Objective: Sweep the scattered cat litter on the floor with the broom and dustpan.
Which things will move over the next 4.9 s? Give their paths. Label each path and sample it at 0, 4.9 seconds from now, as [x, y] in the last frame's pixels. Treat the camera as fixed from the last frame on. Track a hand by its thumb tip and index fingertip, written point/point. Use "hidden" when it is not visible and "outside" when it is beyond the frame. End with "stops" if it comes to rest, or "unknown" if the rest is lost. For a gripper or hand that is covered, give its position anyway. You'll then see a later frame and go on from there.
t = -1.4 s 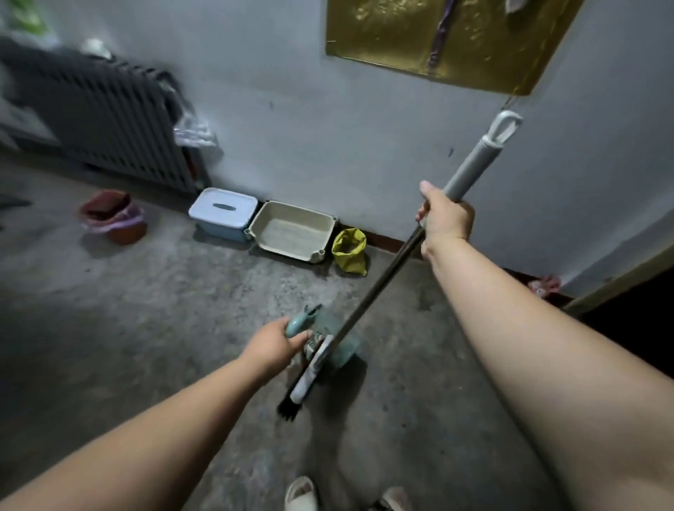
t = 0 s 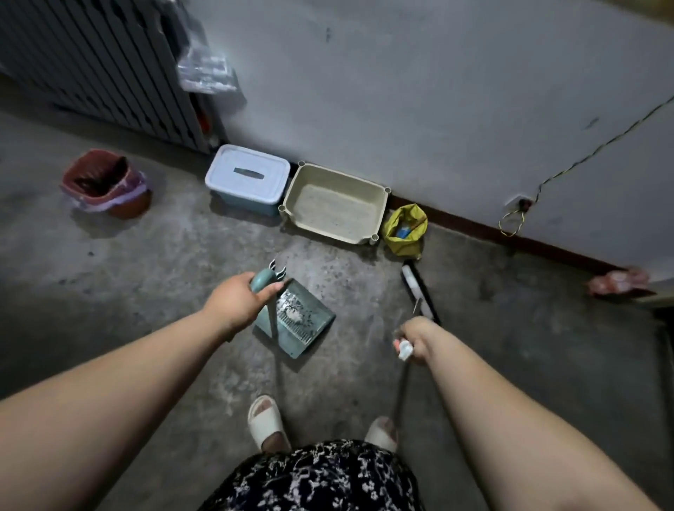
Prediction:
long-handled broom with grey grip: [417, 303] [182, 228]
teal long-handled dustpan: [293, 316] [171, 294]
left hand: [283, 281]/[263, 297] [138, 283]/[133, 286]
right hand: [400, 338]/[397, 334] [220, 260]/[213, 259]

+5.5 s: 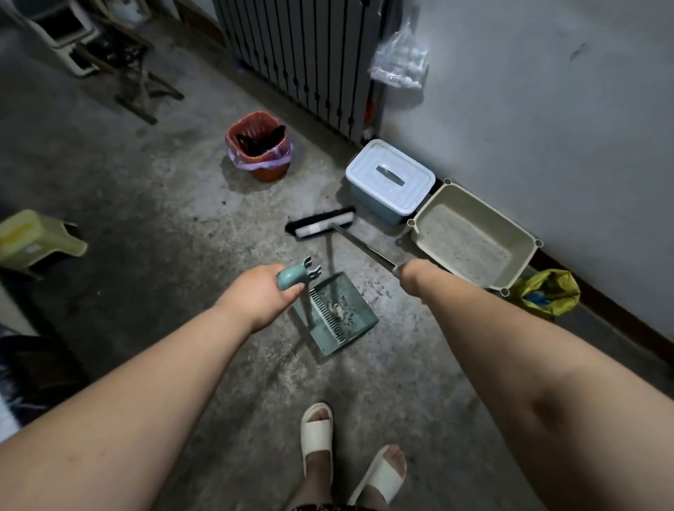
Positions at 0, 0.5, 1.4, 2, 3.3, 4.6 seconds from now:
long-handled broom with grey grip: [363, 247] [420, 286] [426, 333] [474, 378] [396, 375] [245, 274]
teal long-handled dustpan: [335, 312] [343, 321] [318, 367] [318, 408] [244, 340] [196, 268]
left hand: [304, 281]/[294, 282] [314, 292]/[301, 290] [297, 325]/[283, 321] [310, 356]/[290, 356] [234, 303]/[228, 292] [190, 233]/[184, 230]
right hand: [407, 282]/[405, 277] [462, 341]/[459, 333] [456, 393]/[448, 395] [543, 441]/[532, 441] [382, 417]/[379, 415] [254, 325]/[249, 317]

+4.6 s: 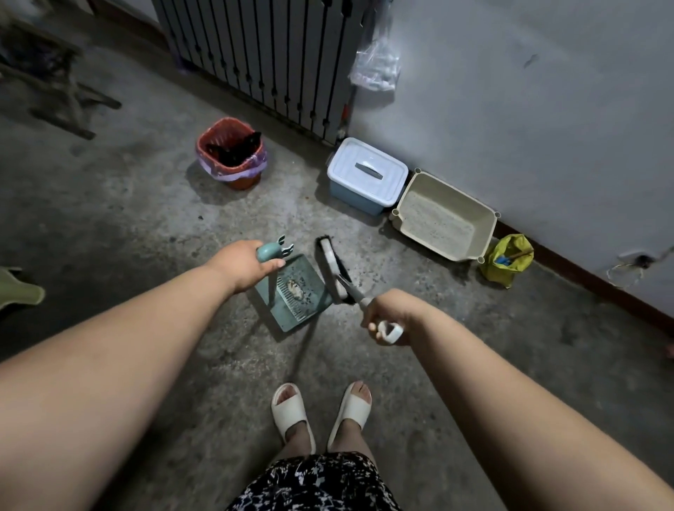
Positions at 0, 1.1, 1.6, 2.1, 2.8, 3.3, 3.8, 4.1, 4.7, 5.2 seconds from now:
long-handled broom with grey grip: [351, 289] [366, 257] [368, 265] [360, 269] [390, 278] [373, 305] [354, 330] [408, 307] [376, 332] [351, 308]
teal long-handled dustpan: [292, 292] [297, 282] [299, 283] [285, 304] [291, 314] [293, 314] [295, 318] [304, 317] [304, 320] [283, 320]
left hand: [284, 260]/[267, 259] [279, 247]/[263, 246] [282, 252]/[267, 251] [268, 267]/[250, 268] [299, 266]/[278, 268] [289, 271]/[272, 270] [293, 270]/[276, 271] [305, 269]/[284, 272] [300, 273]/[282, 275] [265, 280]/[243, 283]
right hand: [369, 330]/[370, 324] [399, 303]/[394, 305] [418, 299]/[408, 291] [354, 305]/[349, 306] [421, 319]/[420, 318] [408, 317]/[408, 313] [370, 356]/[372, 354] [431, 341]/[427, 332] [381, 367]/[385, 366] [365, 350]/[369, 344]

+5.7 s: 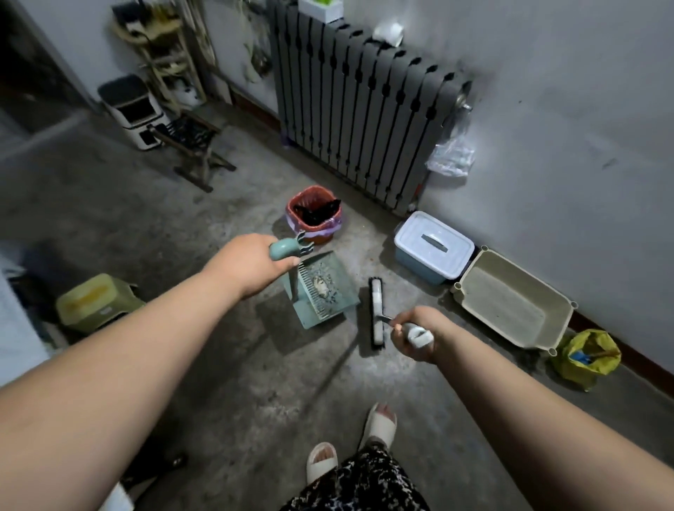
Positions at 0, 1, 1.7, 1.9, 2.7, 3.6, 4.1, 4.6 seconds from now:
long-handled broom with grey grip: [386, 320] [370, 189] [351, 183] [347, 184] [352, 191] [356, 192] [358, 205] [351, 197]
teal long-handled dustpan: [319, 287] [317, 124] [309, 115] [312, 110] [317, 106] [314, 107] [272, 173] [312, 232]
left hand: [300, 256]/[283, 256] [319, 153]/[302, 152] [297, 157]/[293, 147] [296, 151]/[294, 144] [294, 151]/[297, 154] [297, 139]/[296, 128] [262, 87]/[238, 89] [305, 204]/[291, 208]
right hand: [394, 326]/[399, 326] [381, 178]/[390, 165] [362, 176]/[368, 168] [355, 178]/[361, 170] [358, 187]/[363, 179] [363, 183]/[367, 176] [350, 170]/[350, 166] [352, 171]/[353, 172]

